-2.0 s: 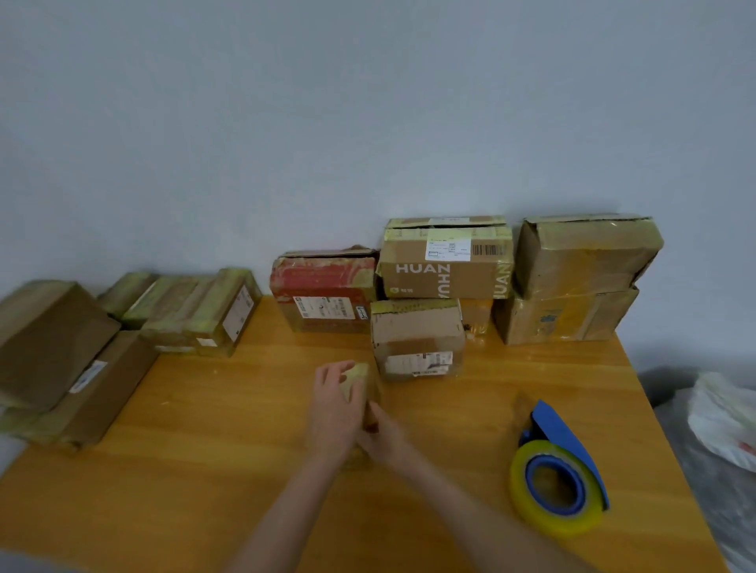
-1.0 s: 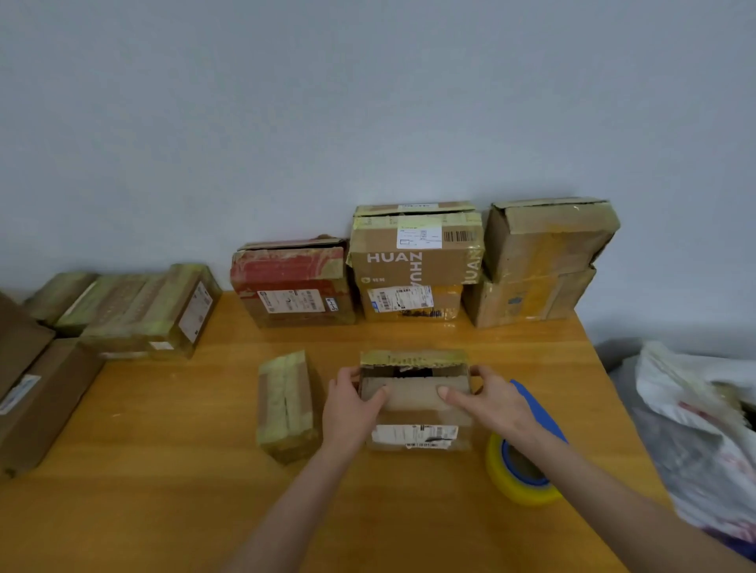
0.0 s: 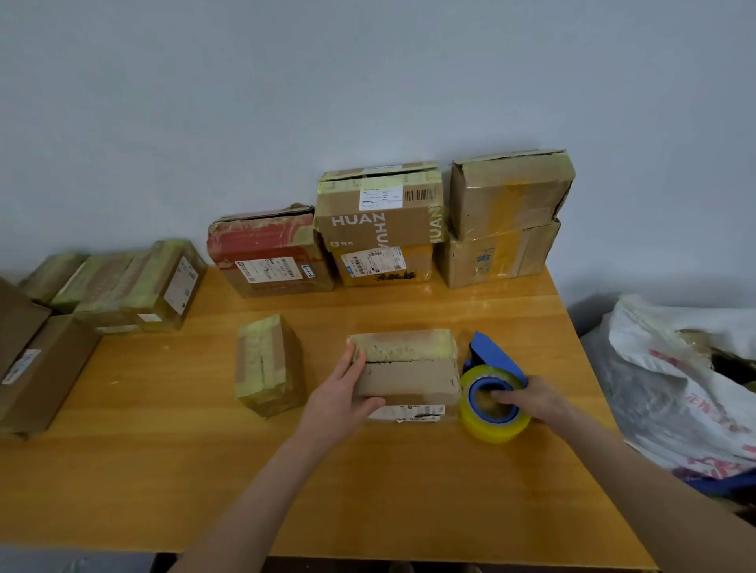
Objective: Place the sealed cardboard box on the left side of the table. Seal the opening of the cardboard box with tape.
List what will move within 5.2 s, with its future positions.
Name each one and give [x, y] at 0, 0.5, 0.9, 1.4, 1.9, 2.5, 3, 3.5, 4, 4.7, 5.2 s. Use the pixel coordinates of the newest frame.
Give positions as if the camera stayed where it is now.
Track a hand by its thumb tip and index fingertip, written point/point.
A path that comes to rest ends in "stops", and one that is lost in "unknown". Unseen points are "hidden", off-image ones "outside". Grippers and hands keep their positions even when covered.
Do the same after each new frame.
brown cardboard box with torn white label: [404, 376] [403, 379] [421, 381] [414, 389] [414, 389] [414, 389] [414, 389] [414, 389] [426, 387] [429, 387] [431, 384]
blue tape dispenser with yellowish tape roll: [495, 390] [497, 396] [483, 322] [436, 339] [433, 340] [443, 347] [448, 346] [437, 345] [445, 346] [471, 343] [481, 346]
left hand: [385, 397]/[360, 341] [380, 399]/[361, 342] [403, 395]/[382, 340] [350, 320]/[353, 329] [376, 329]/[377, 334] [339, 344]/[338, 358] [332, 363]/[331, 375] [362, 374]/[366, 378] [408, 390]/[372, 330] [400, 389]/[384, 341] [415, 391]/[400, 339]
right hand: [492, 399]/[506, 401] [496, 392]/[500, 368] [483, 321]/[492, 278] [460, 355]/[439, 311] [453, 358]/[432, 308] [457, 356]/[434, 314] [451, 350]/[430, 306] [436, 348]/[419, 297] [429, 350]/[418, 302] [452, 351]/[427, 303] [460, 349]/[441, 303]

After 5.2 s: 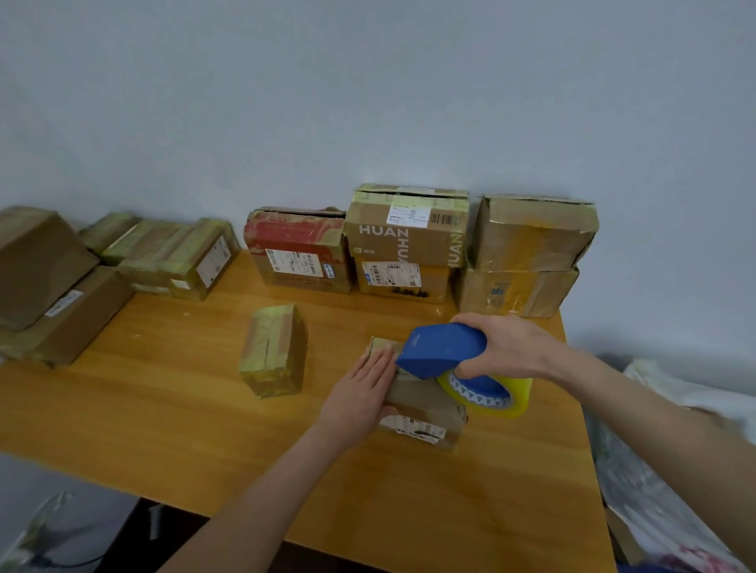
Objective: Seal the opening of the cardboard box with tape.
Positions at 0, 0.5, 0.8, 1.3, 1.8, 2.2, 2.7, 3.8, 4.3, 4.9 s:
brown cardboard box with torn white label: [418, 398] [414, 400] [413, 395] [402, 387] [399, 389] [402, 388] [406, 387] [408, 387] [415, 370] [426, 357]
blue tape dispenser with yellowish tape roll: [468, 369] [467, 368] [509, 382] [497, 392] [506, 400] [502, 413] [519, 420] [528, 437] [520, 390] [515, 342]
left hand: [402, 402]/[398, 350] [396, 400]/[400, 351] [396, 399]/[398, 350] [412, 403]/[418, 352] [404, 403]/[417, 356] [431, 428]/[433, 355] [438, 424]/[441, 361] [435, 427]/[441, 362] [438, 394]/[438, 347] [398, 381]/[442, 358]
right hand: [450, 369]/[442, 323] [447, 371]/[445, 327] [492, 387]/[485, 346] [492, 406]/[484, 355] [508, 415]/[489, 364] [508, 438]/[496, 378] [523, 445]/[512, 388] [512, 439]/[502, 417] [505, 388]/[520, 368] [517, 354]/[512, 321]

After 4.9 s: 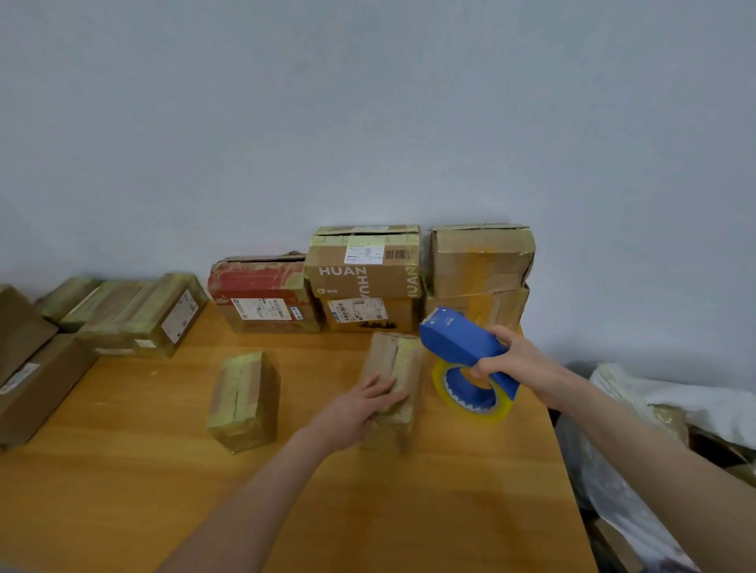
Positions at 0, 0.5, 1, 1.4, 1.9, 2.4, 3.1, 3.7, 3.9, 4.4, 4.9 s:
blue tape dispenser with yellowish tape roll: [470, 365] [457, 354] [460, 366] [454, 373] [457, 379] [445, 390] [432, 393] [481, 427] [484, 429] [473, 435] [452, 436]
left hand: [369, 417]/[408, 389] [390, 340]/[386, 339] [381, 366]/[367, 355] [408, 345]/[410, 354] [403, 342]/[404, 362] [381, 368]/[384, 376] [371, 364]/[374, 374] [326, 386]/[324, 398] [334, 390]/[334, 401] [352, 405]/[345, 389] [375, 415]/[366, 377]
right hand: [472, 376]/[467, 344] [467, 364]/[450, 327] [469, 379]/[454, 339] [470, 392]/[445, 347] [469, 397]/[446, 349] [440, 406]/[438, 358] [424, 414]/[428, 362] [480, 445]/[475, 397] [484, 445]/[475, 395] [473, 452]/[463, 406] [450, 454]/[442, 414]

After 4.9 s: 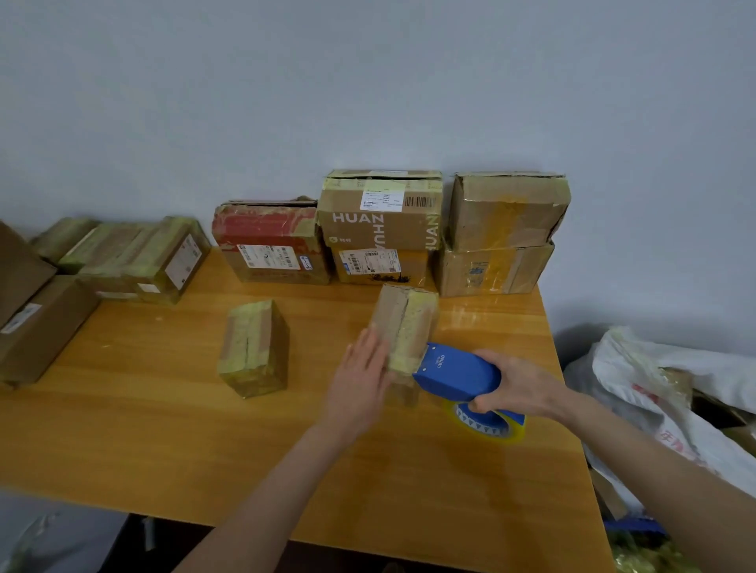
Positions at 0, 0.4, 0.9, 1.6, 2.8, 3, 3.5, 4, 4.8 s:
blue tape dispenser with yellowish tape roll: [471, 390] [491, 394] [477, 402] [508, 395] stops
left hand: [393, 366]/[383, 329] [405, 387]/[410, 348] [406, 391]/[411, 350] [410, 386]/[413, 344] [401, 396]/[392, 344] [391, 370]/[366, 332] [367, 366]/[359, 356] [391, 374]/[364, 344] [402, 328]/[376, 300]
right hand: [469, 407]/[460, 368] [489, 414]/[480, 369] [469, 418]/[464, 379] [482, 391]/[489, 377] [401, 394]/[403, 348] [402, 384]/[410, 342] [418, 367]/[424, 335] [400, 373]/[419, 353] [389, 395]/[376, 371]

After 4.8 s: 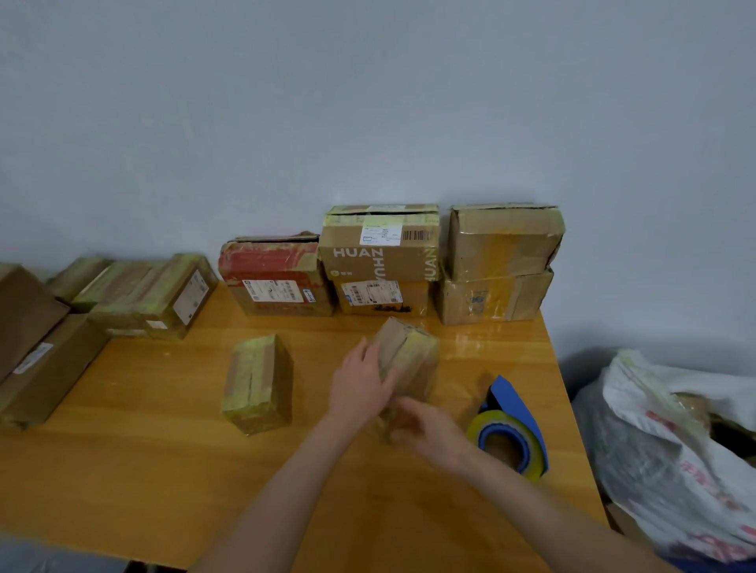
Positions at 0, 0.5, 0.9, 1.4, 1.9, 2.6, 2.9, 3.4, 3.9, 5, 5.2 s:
brown cardboard box with torn white label: [402, 372] [403, 382] [406, 380] [413, 383] [418, 382] [400, 368] [418, 390] [411, 395] stops
blue tape dispenser with yellowish tape roll: [507, 434] [507, 434] [507, 438] [492, 440] [510, 419] [541, 420] [524, 413] [491, 369] [490, 386] [521, 450] [515, 449]
left hand: [402, 362]/[376, 334] [372, 375]/[368, 338] [411, 400]/[393, 364] [417, 420]/[400, 369] [413, 413]/[402, 364] [393, 384]/[387, 350] [411, 427]/[414, 384] [462, 383]/[465, 380] [392, 335]/[419, 372] [345, 383]/[345, 401] [358, 390]/[357, 408]
right hand: [391, 431]/[378, 407] [419, 395]/[438, 360] [490, 398]/[517, 376] [499, 450]/[520, 445] [496, 412]/[504, 397] [541, 413]/[536, 411] [528, 401]/[523, 392] [507, 377]/[485, 343] [514, 407]/[484, 355] [519, 465]/[509, 411] [512, 467]/[505, 412]

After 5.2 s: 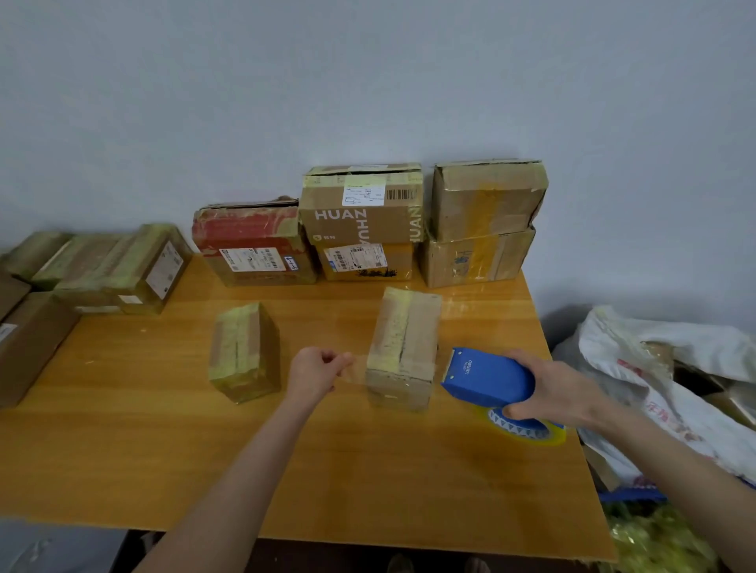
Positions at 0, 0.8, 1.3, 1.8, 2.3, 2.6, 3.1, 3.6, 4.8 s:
brown cardboard box with torn white label: [404, 347] [401, 339] [405, 338] [401, 338] [405, 336] [405, 337] [410, 334] [411, 334] [416, 330]
blue tape dispenser with yellowish tape roll: [503, 393] [485, 388] [511, 401] [489, 394] [489, 377] [483, 389] [492, 387] stops
left hand: [348, 351]/[348, 369] [405, 390]/[424, 351] [399, 392]/[422, 351] [400, 393]/[422, 352] [420, 374]/[419, 336] [376, 349]/[356, 324] [388, 343]/[385, 339] [389, 364]/[381, 353] [413, 345]/[380, 325]
right hand: [499, 412]/[491, 363] [482, 409]/[474, 365] [516, 424]/[496, 378] [477, 407]/[470, 378] [483, 362]/[488, 369] [486, 371]/[496, 386] [421, 345]/[429, 338] [434, 361]/[438, 320] [416, 346]/[435, 330]

